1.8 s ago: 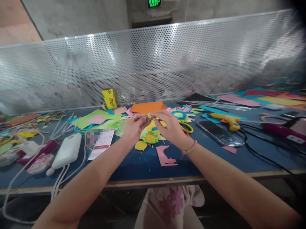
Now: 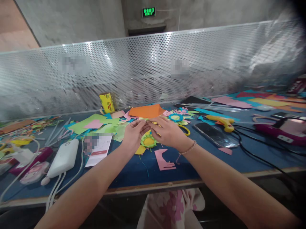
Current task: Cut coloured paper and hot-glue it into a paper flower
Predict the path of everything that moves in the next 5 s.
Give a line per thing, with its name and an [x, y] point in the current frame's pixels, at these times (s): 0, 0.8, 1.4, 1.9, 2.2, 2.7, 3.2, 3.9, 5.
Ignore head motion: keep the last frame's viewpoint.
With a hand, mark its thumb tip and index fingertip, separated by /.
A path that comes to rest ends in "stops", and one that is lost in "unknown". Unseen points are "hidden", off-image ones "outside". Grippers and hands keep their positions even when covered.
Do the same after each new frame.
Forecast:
left hand: [147, 120]/[146, 121] [150, 122]/[150, 123] [150, 124]/[151, 124] [150, 122]/[152, 122] [149, 122]/[152, 122] [151, 123]/[154, 122] [151, 124]/[153, 123] [149, 121]/[149, 125] [151, 123]/[151, 123]
right hand: [152, 130]/[145, 125] [151, 122]/[152, 125] [152, 123]/[150, 125] [152, 122]/[151, 124] [152, 122]/[152, 124] [152, 123]/[152, 124] [151, 123]/[152, 121] [151, 126]/[148, 123] [154, 123]/[150, 124]

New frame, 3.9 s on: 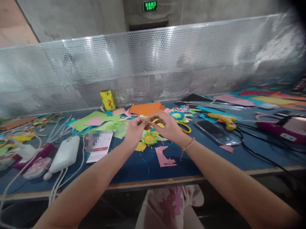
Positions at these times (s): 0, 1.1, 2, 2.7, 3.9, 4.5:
small light-green paper strip: [147, 118] [149, 119] [149, 119] [148, 119] [154, 121] [156, 128]
left hand: [150, 118]/[150, 122] [152, 120]/[152, 120] [149, 119]/[148, 120] [150, 121]/[147, 119] [153, 134]/[148, 131] [151, 132]/[148, 130]
right hand: [152, 123]/[149, 120] [155, 120]/[151, 121] [150, 119]/[150, 121] [149, 119]/[148, 122] [155, 124]/[155, 127] [162, 128]/[160, 130]

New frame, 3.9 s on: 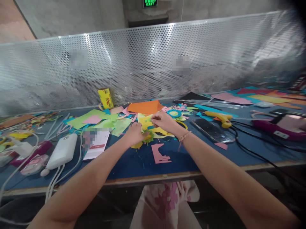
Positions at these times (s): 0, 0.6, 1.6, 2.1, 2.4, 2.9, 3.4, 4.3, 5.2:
small light-green paper strip: [151, 118] [152, 126] [150, 125] [149, 123] [150, 116] [146, 117] stops
left hand: [149, 132]/[144, 129] [148, 129]/[145, 127] [147, 127]/[147, 125] [146, 125]/[145, 123] [143, 127]/[143, 119] [145, 118]/[145, 117] [145, 119]/[144, 117] [147, 122]/[146, 119] [149, 122]/[146, 119]
right hand: [152, 121]/[152, 124] [158, 126]/[157, 128] [157, 127]/[153, 124] [154, 124]/[153, 124] [154, 116]/[153, 117] [151, 118]/[147, 119] [148, 119]/[149, 119] [149, 120]/[150, 122] [149, 119]/[148, 115]

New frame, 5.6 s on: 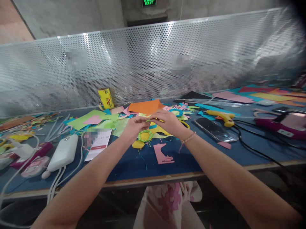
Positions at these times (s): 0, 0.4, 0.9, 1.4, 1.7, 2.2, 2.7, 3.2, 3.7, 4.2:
right hand: [151, 120]/[148, 120] [151, 120]/[148, 122] [153, 120]/[147, 122] [153, 122]/[147, 122] [152, 115]/[149, 115] [150, 117]/[151, 121] [150, 117]/[151, 123] [151, 119]/[156, 125] [153, 117]/[153, 122] [153, 118]/[155, 120]

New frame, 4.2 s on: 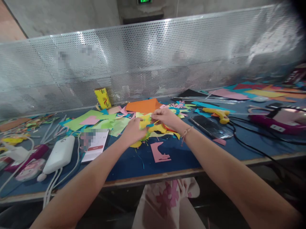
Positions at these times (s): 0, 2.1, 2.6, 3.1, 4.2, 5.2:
small light-green paper strip: [150, 120] [140, 115] [138, 114] [139, 116] [149, 128] [134, 116]
yellow hot glue gun: [219, 113] hidden [217, 113] [202, 100] [178, 108] [179, 107]
left hand: [148, 128]/[145, 123] [145, 121]/[144, 117] [143, 119]/[141, 118] [144, 121]/[143, 121] [155, 129]/[157, 132] [136, 117]/[136, 119]
right hand: [149, 116]/[151, 119] [204, 109]/[211, 111] [212, 113]/[217, 115] [200, 108]/[197, 104] [177, 116]/[183, 114] [179, 115]/[183, 111]

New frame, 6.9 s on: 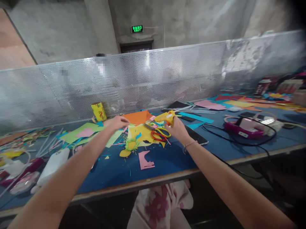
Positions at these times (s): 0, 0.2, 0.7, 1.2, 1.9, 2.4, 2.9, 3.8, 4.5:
small light-green paper strip: hidden hidden [141, 138] [141, 137] [140, 137] [140, 136] [134, 128] hidden hidden
yellow hot glue gun: [166, 117] [161, 124] [156, 128] [156, 126] [156, 126] [158, 123] [172, 123] [198, 123] [198, 123]
left hand: [129, 125]/[128, 124] [142, 138]/[142, 138] [143, 138]/[143, 139] [142, 138]/[141, 138] [141, 136]/[140, 136] [141, 136]/[140, 136] [137, 131]/[136, 129] [133, 140]/[130, 136] [132, 139]/[133, 138]
right hand: [165, 124]/[169, 121] [162, 130]/[165, 124] [159, 133]/[162, 129] [159, 132]/[162, 129] [160, 131]/[162, 129] [160, 128]/[163, 125] [173, 118]/[175, 117] [139, 128]/[138, 128] [140, 127]/[140, 126]

